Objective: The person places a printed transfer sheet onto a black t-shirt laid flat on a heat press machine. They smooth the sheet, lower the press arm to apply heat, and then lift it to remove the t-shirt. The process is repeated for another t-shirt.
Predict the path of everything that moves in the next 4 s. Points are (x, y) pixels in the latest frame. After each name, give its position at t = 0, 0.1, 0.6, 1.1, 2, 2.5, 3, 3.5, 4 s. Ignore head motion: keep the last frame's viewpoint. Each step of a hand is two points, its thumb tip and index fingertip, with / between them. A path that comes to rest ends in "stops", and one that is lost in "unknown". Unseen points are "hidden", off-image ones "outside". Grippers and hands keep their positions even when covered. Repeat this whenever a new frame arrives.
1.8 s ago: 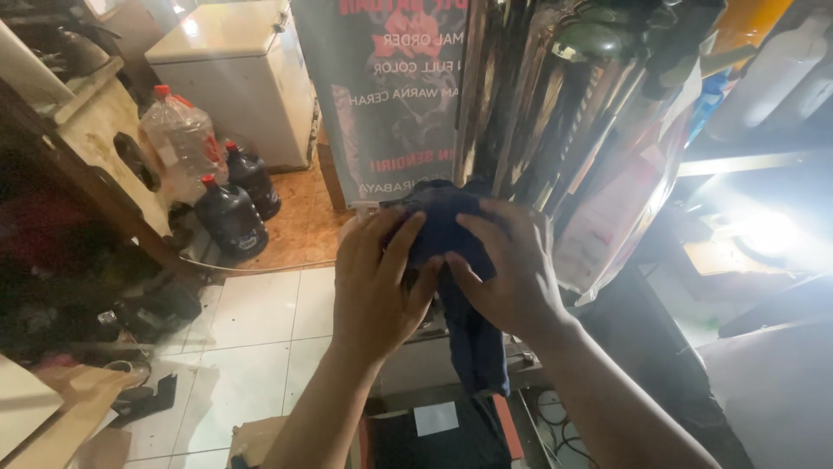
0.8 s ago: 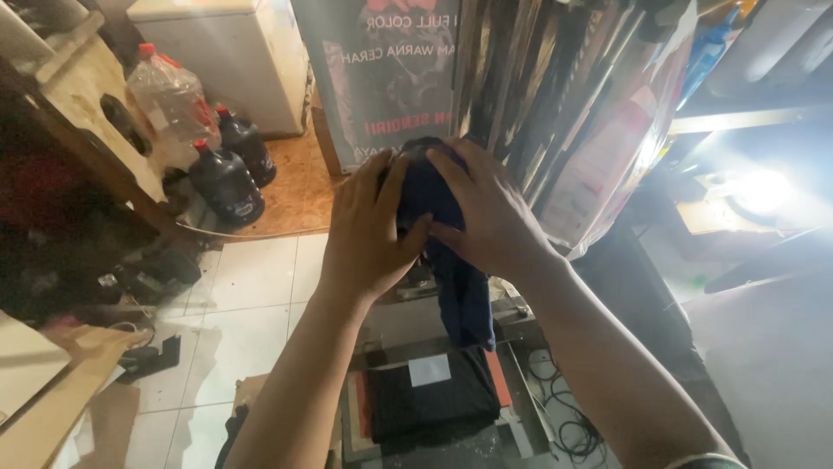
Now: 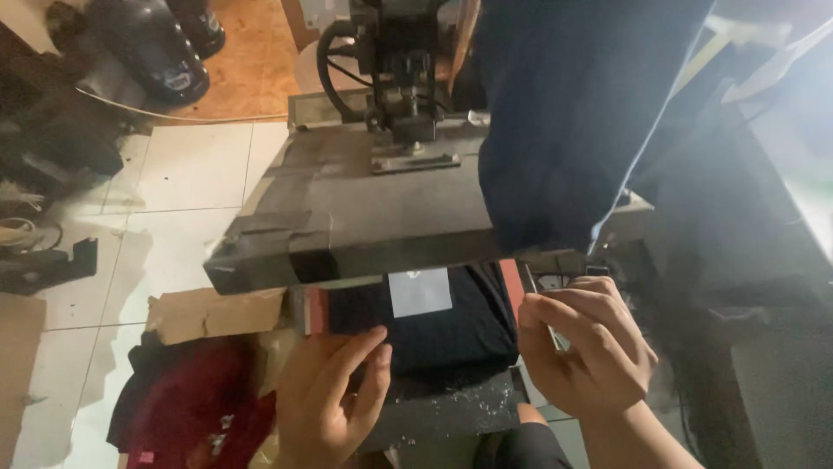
printed transfer sheet: (419, 285) (419, 285) (419, 285) (419, 285) (419, 285) (419, 285) (419, 285) (422, 320) (434, 361)
black t-shirt: (419, 320) (419, 320) (419, 320) (419, 320) (407, 306) (412, 330) (415, 322) stops
red padded sliding platen: (416, 320) (416, 320) (416, 320) (410, 289) (411, 302) (414, 325) stops
left hand: (387, 354)/(381, 336) (392, 354)/(388, 340) (372, 329)/(364, 316) (350, 333)/(321, 322) (351, 363)/(344, 377) (354, 401)/(348, 414) (418, 375)/(402, 354) (414, 348)/(398, 334) (406, 392)/(394, 371)
right hand: (533, 300)/(530, 306) (511, 315)/(508, 312) (456, 305)/(454, 297) (464, 302)/(480, 283) (482, 325)/(507, 333) (490, 360)/(518, 370) (434, 365)/(440, 340) (440, 342)/(452, 325) (459, 372)/(459, 352)

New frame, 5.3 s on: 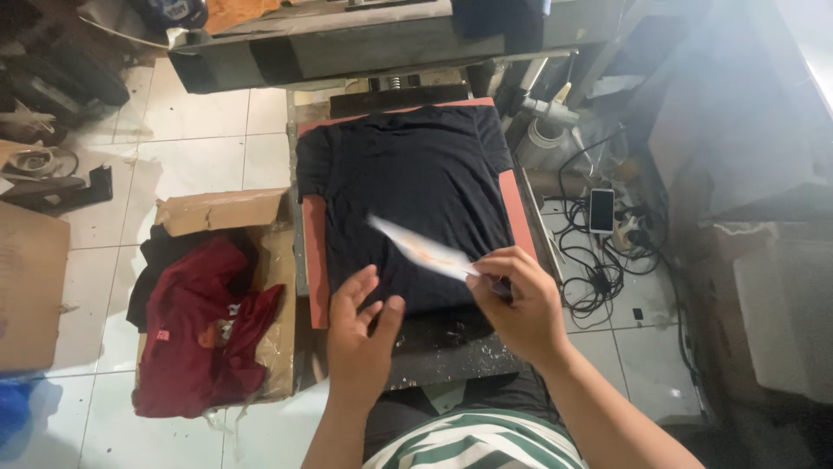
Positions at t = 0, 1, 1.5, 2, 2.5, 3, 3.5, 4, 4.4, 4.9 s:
printed transfer sheet: (423, 249) (428, 210) (413, 220) stops
left hand: (393, 300)/(374, 271) (400, 267)/(394, 256) (406, 286)/(396, 260) (397, 284)/(385, 258) (341, 312)/(329, 304) (380, 289)/(377, 274) (410, 285)/(403, 262) (410, 286)/(401, 262) (382, 308)/(370, 281) (337, 328)/(321, 320)
right hand: (472, 278)/(472, 272) (390, 256)/(394, 226) (414, 261)/(423, 225) (432, 252)/(441, 215) (507, 267)/(518, 264) (458, 273)/(460, 249) (431, 287)/(430, 256) (431, 287)/(430, 255) (472, 288)/(480, 257) (520, 303)/(525, 303)

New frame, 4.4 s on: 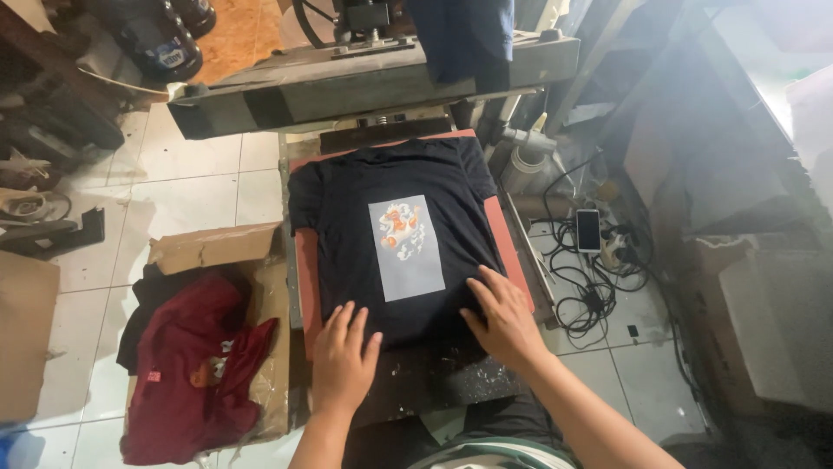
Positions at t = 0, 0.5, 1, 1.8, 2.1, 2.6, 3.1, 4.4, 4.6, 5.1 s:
black t-shirt: (400, 242) (401, 242) (401, 243) (401, 246) (401, 246) (400, 242) (398, 229) (391, 188) (388, 174) outside
red padded sliding platen: (404, 237) (404, 237) (404, 237) (404, 237) (404, 237) (403, 240) (402, 231) (395, 194) (391, 179) outside
left hand: (377, 335)/(365, 309) (333, 358)/(316, 351) (333, 362)/(323, 349) (394, 321)/(384, 294) (382, 346)/(361, 315) (340, 361)/(297, 339) (336, 343)/(302, 330) (397, 269)/(368, 231) (397, 271)/(367, 231) (388, 205)/(385, 202)
right hand: (465, 311)/(471, 280) (513, 324)/(519, 324) (509, 323)/(515, 318) (436, 310)/(438, 274) (458, 323)/(469, 283) (507, 326)/(522, 291) (507, 311)/(520, 279) (418, 258)/(429, 218) (417, 259)/(427, 218) (405, 169)/(405, 171)

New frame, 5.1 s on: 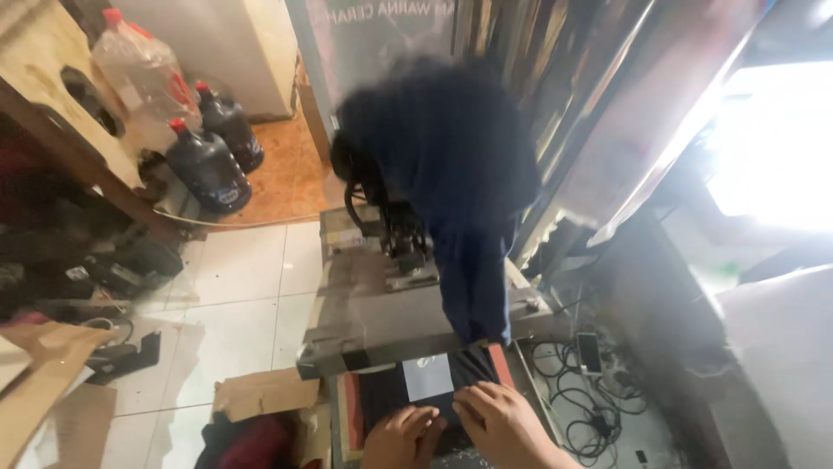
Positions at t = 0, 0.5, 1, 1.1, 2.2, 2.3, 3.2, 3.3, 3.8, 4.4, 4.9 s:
press handle draped in navy cloth: (440, 143) (440, 143) (453, 119) (454, 135) (476, 381) (473, 394) (467, 417) stops
gray heat press upper plate: (416, 313) (416, 313) (423, 317) (425, 326) (434, 349) (436, 353) (436, 366) stops
left hand: (441, 421)/(437, 414) (397, 178)/(382, 133) (456, 57)/(431, 1) (458, 65)/(431, 31) (460, 465)/(457, 392) outside/(451, 419) outside/(456, 446) outside/(455, 450) outside/(457, 449) outside/(457, 450) outside/(455, 453)
right hand: (458, 406)/(457, 404) (426, 167)/(434, 131) (419, 101)/(426, 16) (418, 128)/(424, 32) (479, 436)/(475, 399) (479, 465)/(473, 430) outside/(467, 458) outside/(469, 459) outside/(470, 458) outside/(467, 457) outside/(469, 460)

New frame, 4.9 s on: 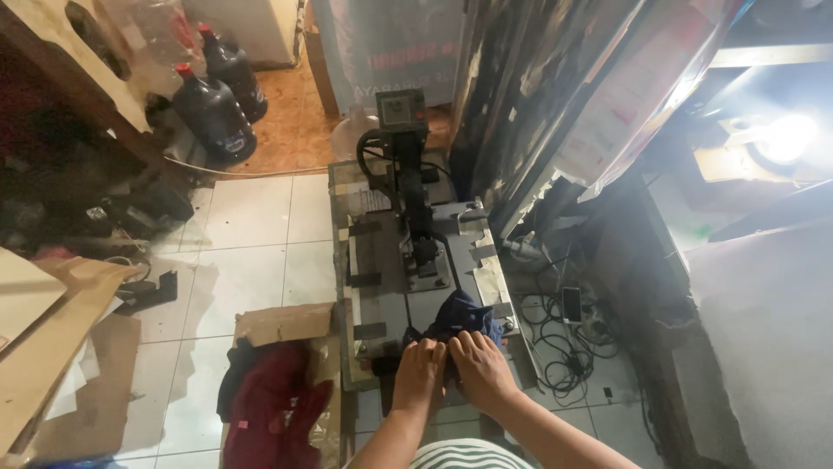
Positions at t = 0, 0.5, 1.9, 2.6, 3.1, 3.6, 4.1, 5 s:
press handle draped in navy cloth: (452, 327) (453, 329) (455, 328) (456, 326) (458, 314) (458, 237) (451, 164) (452, 116)
gray heat press upper plate: (427, 287) (426, 288) (425, 285) (425, 283) (425, 279) (416, 269) (422, 270) (416, 261)
left hand: (438, 379)/(444, 352) (439, 385)/(443, 352) (437, 380)/(442, 356) (439, 379)/(443, 355) (437, 366)/(446, 330) (439, 253)/(443, 212) (442, 194)/(436, 132) (438, 135)/(431, 67)
right hand: (458, 374)/(454, 356) (455, 373)/(453, 357) (462, 386)/(457, 355) (461, 387)/(456, 354) (460, 377)/(457, 331) (462, 280)/(454, 212) (444, 192)/(439, 119) (437, 127)/(430, 44)

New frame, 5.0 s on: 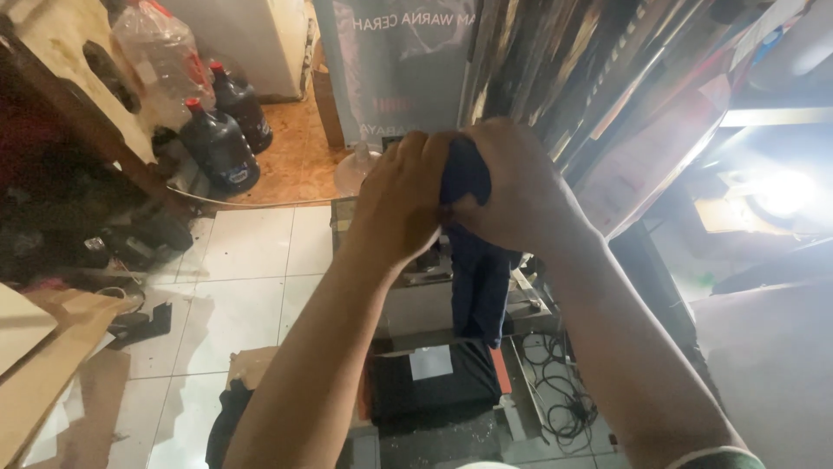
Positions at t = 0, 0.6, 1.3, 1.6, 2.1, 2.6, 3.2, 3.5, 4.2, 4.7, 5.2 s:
printed transfer sheet: (431, 361) (431, 361) (431, 361) (431, 361) (431, 361) (431, 361) (431, 361) (431, 361) (431, 361) (431, 361) (441, 409)
black t-shirt: (433, 384) (433, 384) (433, 384) (433, 384) (427, 362) (431, 381) (434, 399) (432, 395) stops
red padded sliding platen: (435, 384) (435, 384) (435, 384) (435, 384) (429, 362) (433, 381) (435, 396) (434, 390) stops
press handle draped in navy cloth: (463, 172) (484, 294) (484, 294) (484, 294) (484, 294) (484, 294) hidden hidden hidden hidden hidden
left hand: (456, 207)/(451, 143) (457, 233)/(441, 186) (436, 426)/(431, 414) (399, 396)/(391, 385) (370, 400)/(353, 396) (372, 435)/(350, 431) (371, 463)/(354, 458) outside (433, 444)/(423, 422) (432, 442)/(422, 421) (444, 433)/(437, 412)
right hand: (457, 203)/(453, 126) (499, 217)/(506, 192) (533, 393)/(531, 396) (478, 384)/(476, 374) (488, 373)/(504, 363) (497, 404)/(512, 397) (506, 437)/(520, 422) (508, 459)/(524, 439) (462, 447)/(465, 423) (450, 434)/(450, 422) (461, 434)/(456, 421)

